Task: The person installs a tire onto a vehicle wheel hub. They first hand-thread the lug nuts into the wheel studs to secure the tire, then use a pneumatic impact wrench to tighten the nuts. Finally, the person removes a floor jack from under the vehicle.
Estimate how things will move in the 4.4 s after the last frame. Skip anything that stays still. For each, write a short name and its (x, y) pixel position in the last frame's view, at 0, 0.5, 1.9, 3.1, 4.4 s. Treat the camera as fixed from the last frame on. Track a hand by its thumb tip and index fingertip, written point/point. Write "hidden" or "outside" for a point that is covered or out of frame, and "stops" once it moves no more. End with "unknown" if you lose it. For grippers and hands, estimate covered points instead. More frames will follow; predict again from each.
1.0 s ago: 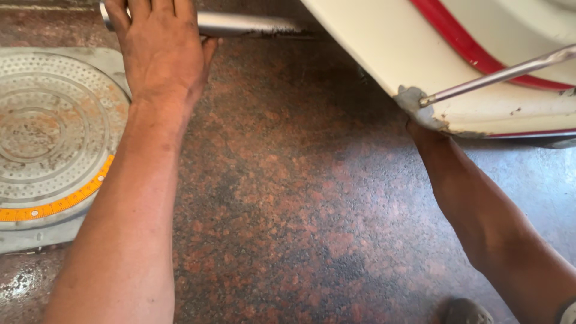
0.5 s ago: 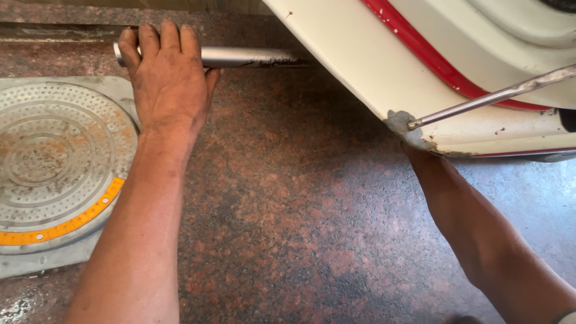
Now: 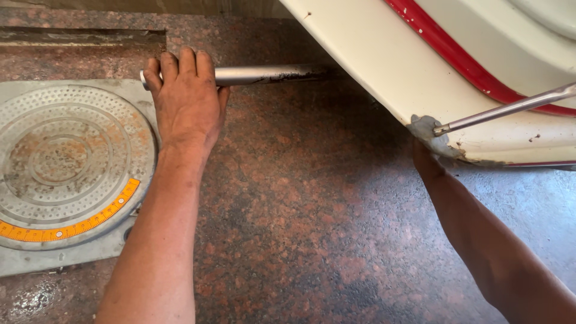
green floor jack with steel handle: (270, 74) (267, 76) (292, 82) (333, 177) (300, 200)
left hand: (228, 91)/(203, 62) (225, 99)/(212, 72) (213, 108)/(206, 98) outside (207, 271)/(187, 271)
right hand: (413, 99)/(427, 89) (385, 166)/(405, 144) (222, 106)/(217, 78) (320, 253)/(333, 221) (287, 271)/(299, 264)

